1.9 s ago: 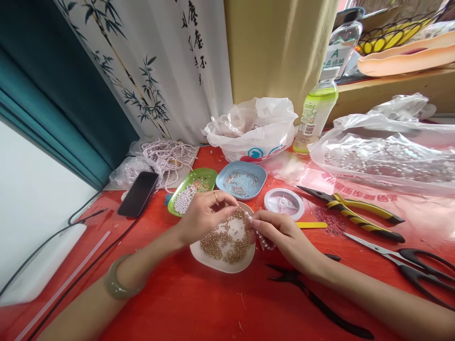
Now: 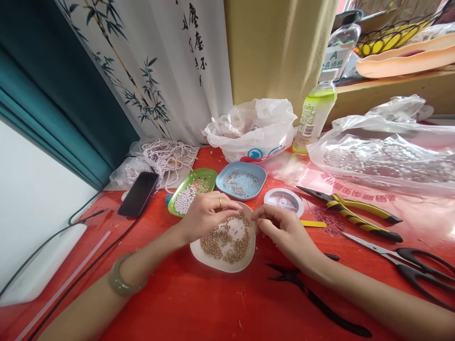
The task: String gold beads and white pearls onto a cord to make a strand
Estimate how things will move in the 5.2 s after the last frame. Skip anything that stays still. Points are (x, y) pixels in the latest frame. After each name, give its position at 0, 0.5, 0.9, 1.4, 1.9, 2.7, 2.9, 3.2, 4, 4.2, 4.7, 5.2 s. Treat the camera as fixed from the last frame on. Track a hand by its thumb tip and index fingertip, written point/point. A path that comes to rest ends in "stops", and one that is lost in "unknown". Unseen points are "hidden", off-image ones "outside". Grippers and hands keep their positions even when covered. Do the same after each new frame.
cord strung with white pearls and gold beads: (267, 248) (265, 251) (274, 254) (275, 267) (276, 264) (285, 275) stops
left hand: (239, 214)/(244, 211) (242, 220)/(247, 217) (237, 210)/(240, 209) (241, 218)/(246, 216) (238, 205)/(239, 205) (242, 216)/(244, 216) (242, 217)/(244, 217) (239, 212)/(243, 213) (240, 211)/(236, 206) (241, 213)/(235, 210) (242, 214)/(240, 212) (242, 212)/(241, 213)
right hand: (259, 222)/(252, 226) (247, 223)/(242, 217) (259, 224)/(246, 221) (251, 222)/(248, 227) (252, 215)/(250, 222) (250, 218)/(242, 219) (249, 220)/(242, 223) (250, 221)/(244, 224) stops

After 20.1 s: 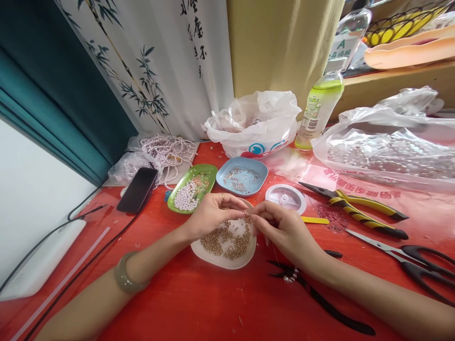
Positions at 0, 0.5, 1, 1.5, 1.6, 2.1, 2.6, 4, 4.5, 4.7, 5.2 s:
right hand: (253, 216)/(251, 223) (252, 215)/(253, 224) (253, 216)/(252, 223) (253, 215)/(251, 223) (252, 215)/(251, 222) (252, 219)/(250, 227) (255, 219)/(255, 229) (255, 223)/(255, 231) (254, 225)/(256, 234) stops

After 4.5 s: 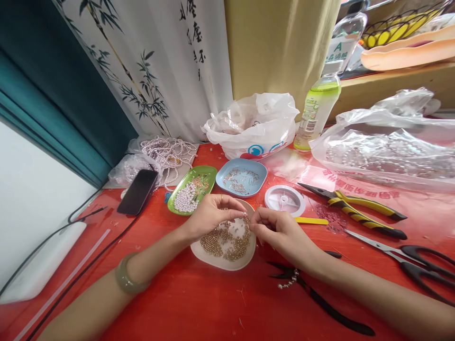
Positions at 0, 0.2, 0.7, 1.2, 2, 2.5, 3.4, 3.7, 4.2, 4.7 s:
left hand: (246, 214)/(245, 213) (246, 215)/(243, 213) (245, 215)/(247, 211) (246, 215)/(246, 212) (246, 216)/(245, 213) (247, 220)/(247, 216) (247, 219)/(245, 220) (247, 217)/(244, 218) (247, 216)/(245, 217) (238, 207)/(237, 208)

